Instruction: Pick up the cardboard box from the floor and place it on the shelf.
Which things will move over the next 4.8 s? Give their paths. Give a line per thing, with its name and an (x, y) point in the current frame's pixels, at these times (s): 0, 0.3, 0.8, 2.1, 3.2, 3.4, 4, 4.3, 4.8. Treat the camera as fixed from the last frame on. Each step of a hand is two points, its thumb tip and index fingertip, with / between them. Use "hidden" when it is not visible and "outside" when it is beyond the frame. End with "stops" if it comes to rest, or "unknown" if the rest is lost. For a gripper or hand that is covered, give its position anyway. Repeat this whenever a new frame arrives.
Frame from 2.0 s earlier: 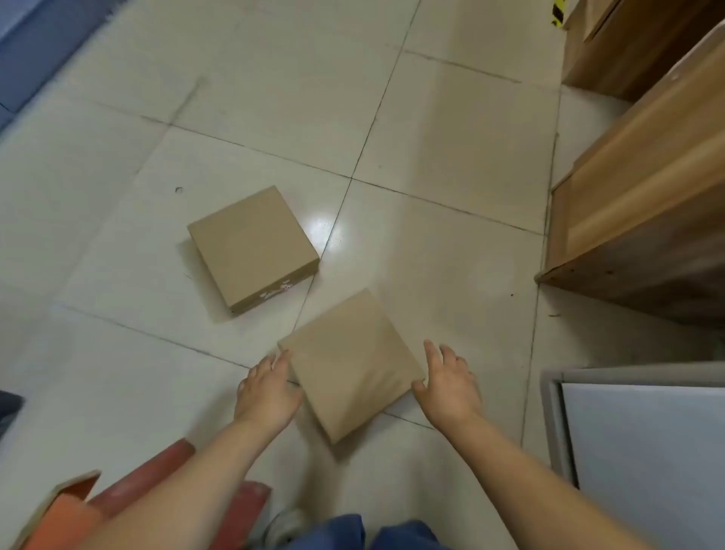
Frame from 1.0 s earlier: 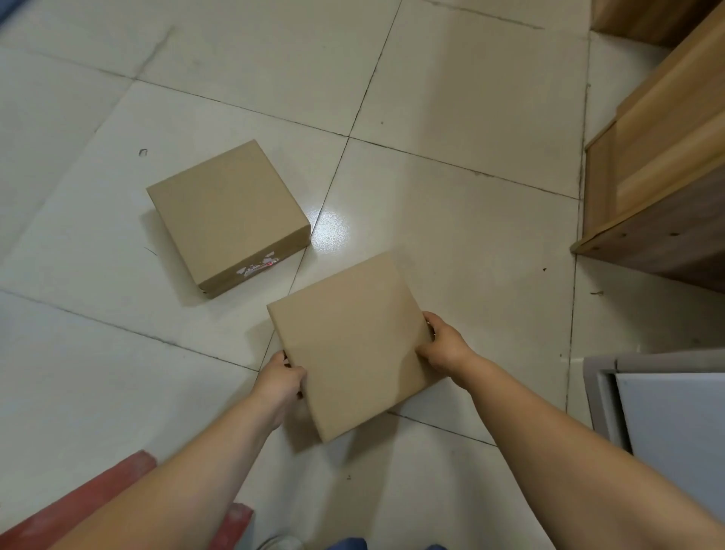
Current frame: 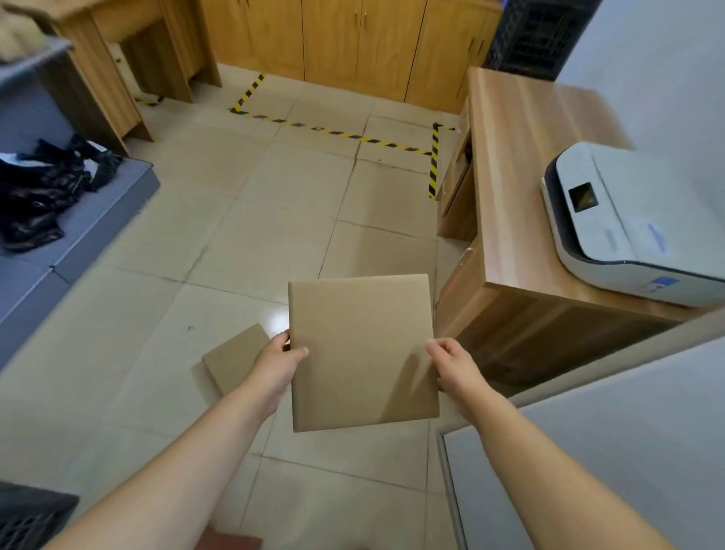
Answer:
brown cardboard box with red sticker: (362, 352) (361, 318) (347, 296) (324, 256) (335, 156) (359, 109) (378, 23) outside outside
left hand: (304, 352)/(307, 332) (253, 293)/(270, 294) (178, 239)/(230, 267) (157, 357)/(174, 222) (234, 219)/(228, 139) (279, 172)/(268, 105) (331, 68)/(325, 22) (321, 35)/outside outside
right hand: (428, 340)/(425, 345) (475, 302)/(442, 328) (485, 276)/(463, 285) (434, 359)/(462, 291) (410, 236)/(428, 194) (413, 172)/(437, 126) (417, 62)/(431, 31) (394, 30)/(405, 4) outside

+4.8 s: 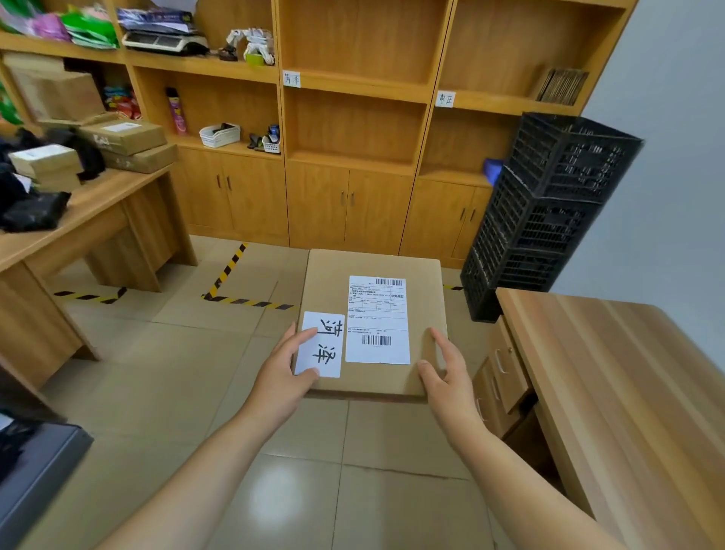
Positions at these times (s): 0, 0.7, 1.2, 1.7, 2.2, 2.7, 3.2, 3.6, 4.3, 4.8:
brown cardboard box with red sticker: (372, 323) (357, 191) (319, 148) (315, 129) (322, 103) (314, 81) (304, 58) (304, 49) stops
left hand: (312, 371)/(319, 329) (336, 221)/(329, 196) (299, 169)/(297, 151) (297, 146)/(296, 130) (309, 118)/(307, 103) (301, 98)/(299, 83) (291, 75)/(289, 59) (295, 68)/(292, 50) stops
right hand: (420, 360)/(430, 324) (389, 207)/(391, 189) (343, 162)/(348, 150) (334, 142)/(338, 131) (339, 117)/(341, 106) (329, 94)/(331, 82) (318, 72)/(320, 62) (310, 66)/(318, 51) (314, 59)/(320, 49) (312, 59)/(316, 49)

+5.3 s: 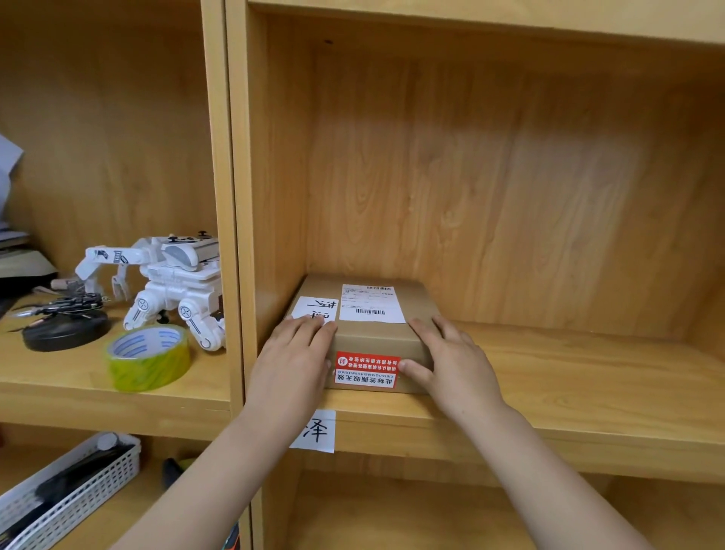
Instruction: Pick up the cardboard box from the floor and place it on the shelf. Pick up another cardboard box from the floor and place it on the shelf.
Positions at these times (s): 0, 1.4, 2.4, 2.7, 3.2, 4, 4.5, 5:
left hand: (322, 372)/(326, 330) outside unknown
right hand: (398, 360)/(411, 314) outside unknown

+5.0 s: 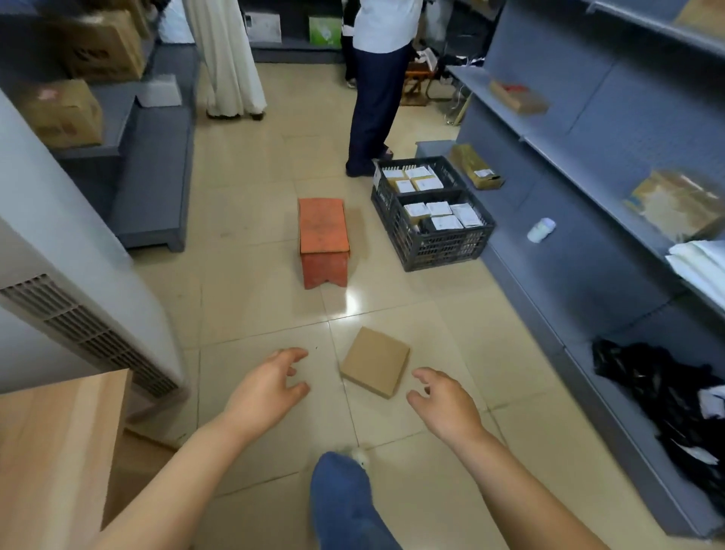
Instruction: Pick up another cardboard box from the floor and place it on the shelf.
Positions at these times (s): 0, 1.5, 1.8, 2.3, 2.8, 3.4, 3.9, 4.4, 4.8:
brown cardboard box with torn sticker: (375, 362) (371, 359) (372, 365) (376, 356) (390, 296) (409, 210) (408, 195) (404, 209) (431, 198)
left hand: (305, 381)/(306, 347) (345, 349)/(346, 342) (348, 353)/(349, 344) (352, 342)/(354, 336) (364, 270)/(364, 267) (359, 157)/(369, 163) (351, 142)/(361, 156) (365, 159)/(362, 163) (379, 194)/(377, 165)
right hand: (410, 391)/(413, 369) (388, 363)/(394, 361) (386, 366)/(399, 367) (390, 354)/(401, 355) (424, 286)/(424, 293) (476, 198)/(457, 203) (478, 177)/(452, 192) (460, 191)/(447, 205) (474, 207)/(477, 210)

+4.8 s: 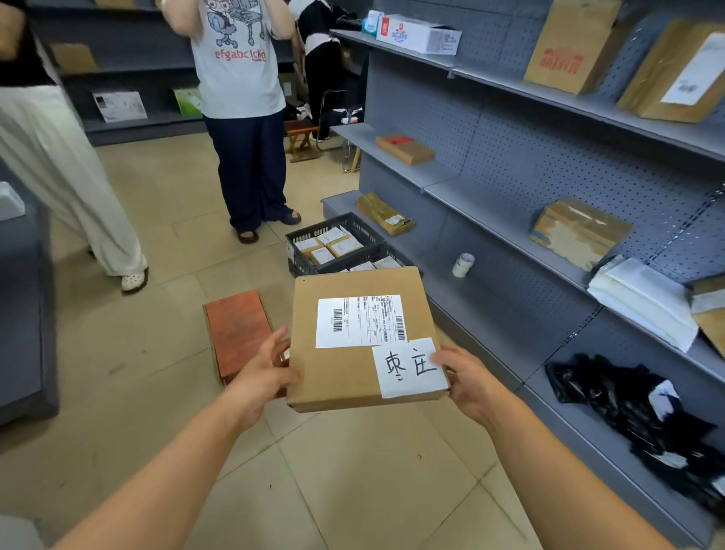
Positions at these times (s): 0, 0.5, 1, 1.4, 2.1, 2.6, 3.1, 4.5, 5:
brown cardboard box with torn sticker: (365, 338) (421, 342) (463, 357) (475, 331) (608, 348) outside hidden hidden hidden
left hand: (300, 380)/(287, 328) (357, 327)/(327, 272) (416, 317)/(414, 298) (434, 281)/(439, 273) (549, 314)/(552, 307) outside outside unknown
right hand: (425, 361)/(425, 351) (486, 350)/(488, 327) (548, 363)/(543, 329) (564, 337)/(567, 321) (586, 400)/(674, 416) outside unknown

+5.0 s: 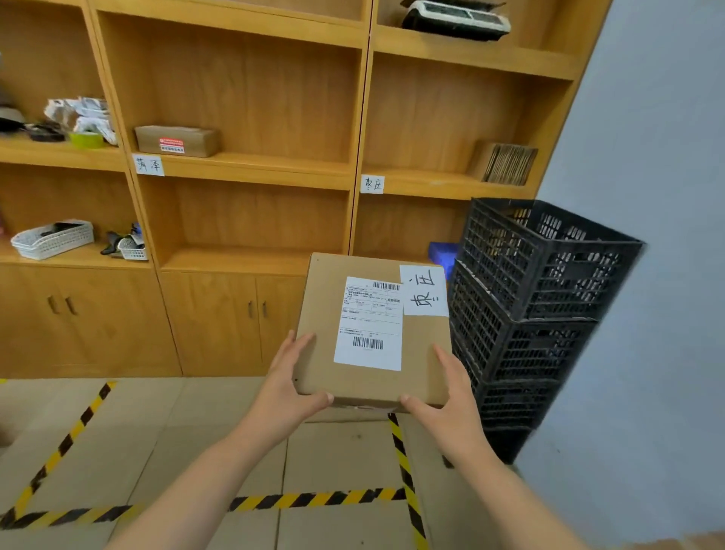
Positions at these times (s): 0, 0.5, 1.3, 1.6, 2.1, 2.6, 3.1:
brown cardboard box with torn sticker: (373, 331) (383, 234) (415, 188) (411, 173) (399, 154) stops
left hand: (333, 393)/(316, 328) (356, 270)/(347, 231) (399, 214)/(391, 187) (397, 198)/(387, 176) (387, 171)/(380, 154) (385, 160)/(387, 155) (382, 166)/(386, 155)
right hand: (402, 395)/(434, 340) (400, 273)/(423, 243) (429, 213)/(442, 192) (426, 194)/(437, 176) (412, 172)/(421, 157) (410, 161)/(414, 155) (410, 157)/(410, 155)

